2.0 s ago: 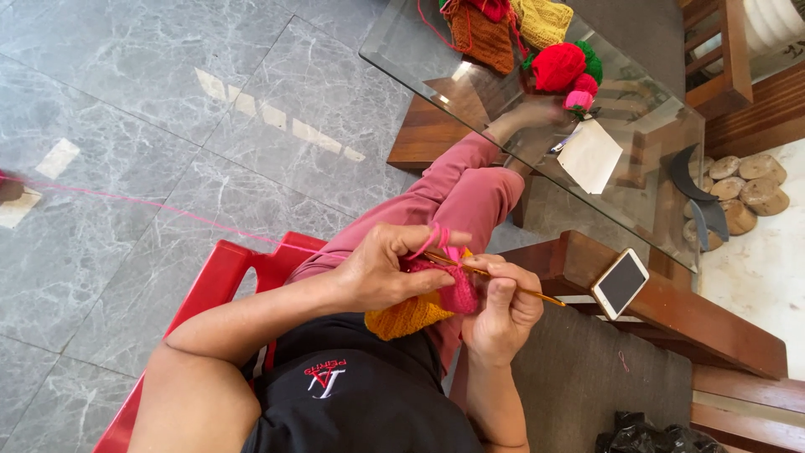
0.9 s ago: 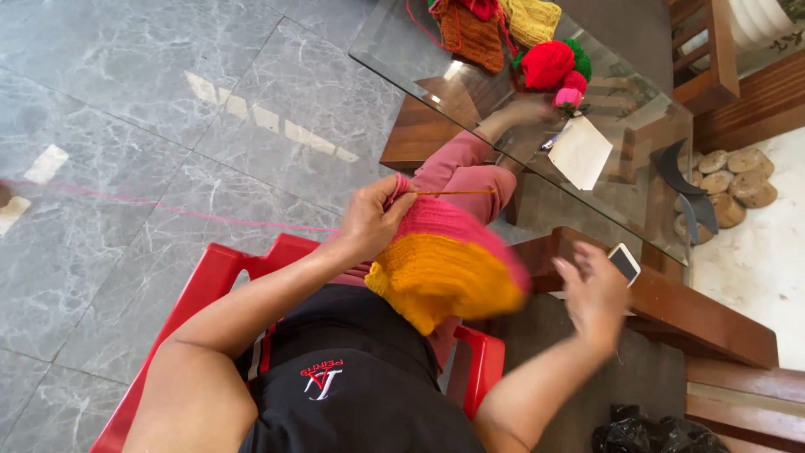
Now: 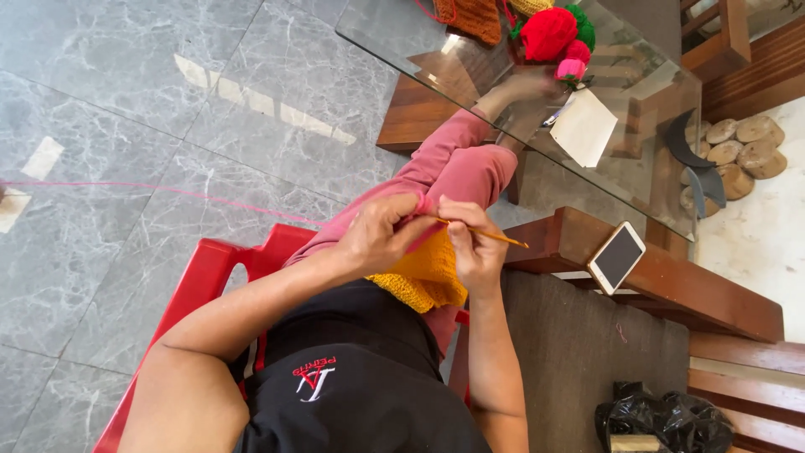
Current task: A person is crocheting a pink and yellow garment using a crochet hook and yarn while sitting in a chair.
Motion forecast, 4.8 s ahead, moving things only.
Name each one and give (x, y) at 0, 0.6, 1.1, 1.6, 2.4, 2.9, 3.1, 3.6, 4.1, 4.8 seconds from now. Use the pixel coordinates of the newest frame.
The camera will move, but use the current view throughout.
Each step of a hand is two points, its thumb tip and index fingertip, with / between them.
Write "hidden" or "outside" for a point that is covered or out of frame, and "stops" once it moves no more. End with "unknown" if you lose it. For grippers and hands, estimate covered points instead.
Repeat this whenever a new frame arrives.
pink and yellow crochet piece: (425, 267) (425, 277) (421, 282) (426, 280) (418, 276) (420, 283) (422, 286) (414, 288) (423, 284) (421, 269)
orange crochet hook: (475, 229) (478, 270) (509, 256) (503, 293) (480, 315) (480, 301) (471, 306) (468, 294) (501, 330) (472, 299)
left hand: (433, 214)/(433, 216) (447, 256)/(453, 195) (436, 263)/(449, 217) (430, 254)/(447, 222) (427, 246)/(426, 219) (437, 260)/(432, 181) (439, 263)/(425, 169) (442, 279)/(428, 168) (429, 262)/(439, 193) (447, 282)/(441, 185)
right hand: (452, 221)/(441, 211) (465, 257)/(463, 248) (520, 255)/(500, 253) (481, 274)/(455, 264) (458, 305)/(461, 284) (466, 294)/(461, 278) (449, 286)/(451, 274) (448, 286)/(447, 272) (486, 317)/(489, 297) (449, 284)/(451, 274)

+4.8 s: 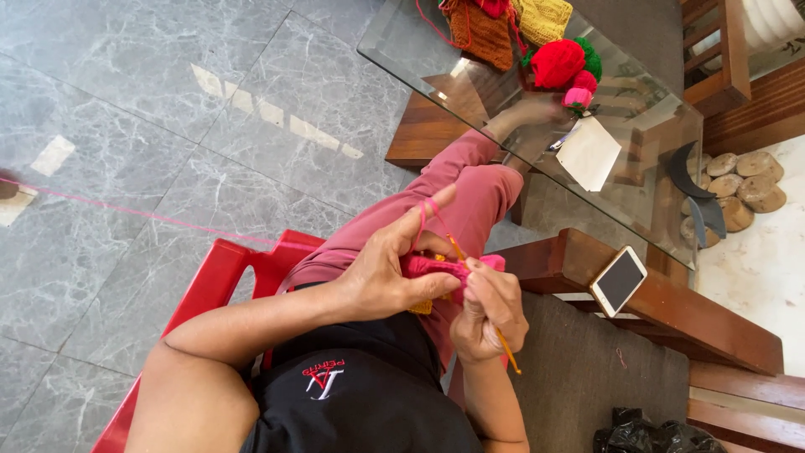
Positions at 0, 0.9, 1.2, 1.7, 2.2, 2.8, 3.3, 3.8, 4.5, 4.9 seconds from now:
pink and yellow crochet piece: (438, 274) (434, 286) (435, 289) (432, 289) (432, 293) (440, 295) (443, 282) (440, 289) (442, 292) (432, 280)
orange crochet hook: (485, 306) (497, 312) (509, 333) (488, 336) (503, 343) (501, 292) (508, 291) (498, 291) (505, 318) (461, 295)
left hand: (462, 287)/(462, 195) (450, 271)/(454, 193) (446, 268)/(461, 211) (439, 264)/(457, 206) (443, 280)/(465, 216) (457, 284)/(466, 215) (448, 272)/(462, 205) (452, 280)/(465, 196) (438, 264)/(459, 225) (456, 280)/(462, 209)
right hand: (464, 289)/(466, 281) (492, 330)/(485, 303) (509, 341)/(507, 322) (483, 341)/(484, 326) (501, 344)/(499, 335) (510, 299)/(497, 291) (514, 282)/(503, 284) (510, 296)/(504, 290) (502, 319)/(494, 301) (450, 302)/(450, 293)

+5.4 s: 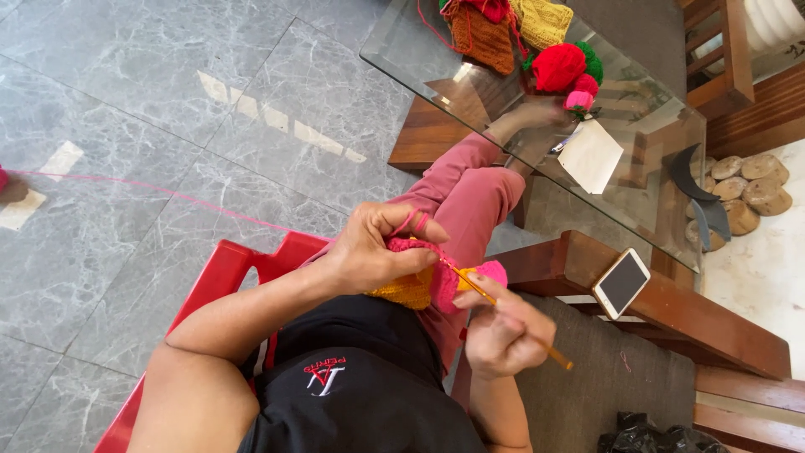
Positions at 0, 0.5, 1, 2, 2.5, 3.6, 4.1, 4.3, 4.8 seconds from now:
orange crochet hook: (507, 313) (529, 277) (520, 290) (487, 287) (509, 319) (493, 308) (469, 295) (464, 301) (479, 320)
left hand: (434, 258)/(444, 234) (441, 268)/(439, 257) (406, 218)/(415, 239) (450, 276)/(425, 164) (448, 264)/(432, 161) (448, 296)/(455, 195) (447, 267)/(433, 175) (436, 252)/(435, 181) (421, 246)/(438, 184)
right hand: (518, 326)/(506, 306) (544, 279)/(522, 274) (541, 290)/(517, 288) (484, 297)/(477, 286) (512, 329)/(512, 309) (495, 319)/(484, 303) (458, 305)/(457, 293) (461, 308)/(457, 293) (475, 325)/(475, 314)

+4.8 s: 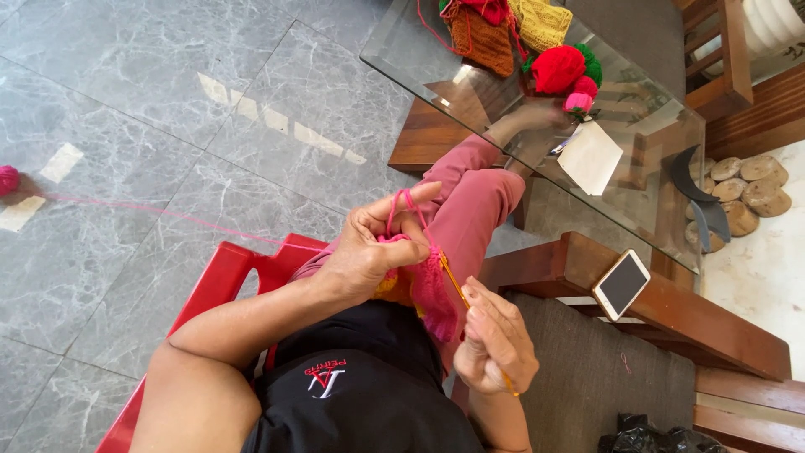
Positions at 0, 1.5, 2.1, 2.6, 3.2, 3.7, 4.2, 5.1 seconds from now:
pink and yellow crochet piece: (425, 287) (438, 302) (443, 295) (435, 306) (435, 306) (429, 291) (431, 300) (442, 306)
orange crochet hook: (478, 322) (489, 299) (503, 279) (518, 282) (502, 332) (477, 317) (517, 310) (499, 280)
left hand: (421, 248)/(438, 186) (457, 284)/(452, 204) (459, 300)/(476, 217) (444, 293)/(472, 243) (444, 272)/(464, 234) (444, 279)/(462, 217) (439, 266)/(456, 232) (457, 296)/(472, 231)
right hand: (474, 328)/(474, 316) (497, 303)/(479, 292) (532, 287)/(514, 279) (547, 282)/(523, 280) (493, 320)/(472, 290) (470, 331)/(468, 311) (529, 315)/(511, 301) (527, 279)/(509, 278)

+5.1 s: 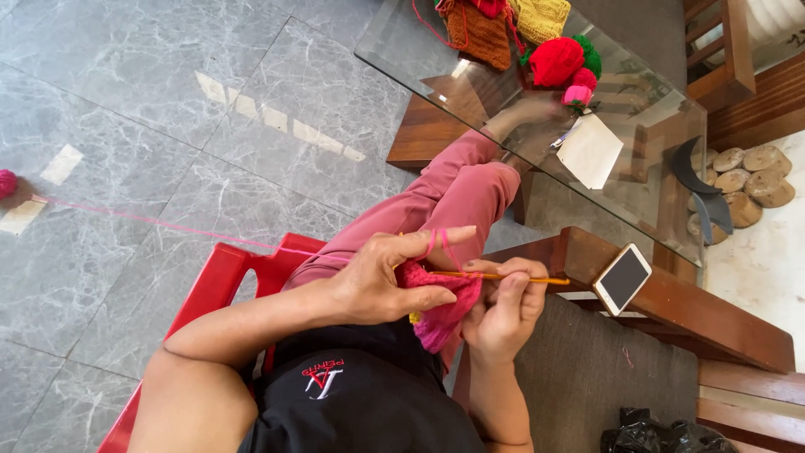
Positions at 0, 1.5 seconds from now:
orange crochet hook: (498, 277) (488, 322)
left hand: (456, 294)/(470, 229) (446, 273)/(455, 199)
right hand: (527, 276)/(509, 275) (491, 332)/(494, 319)

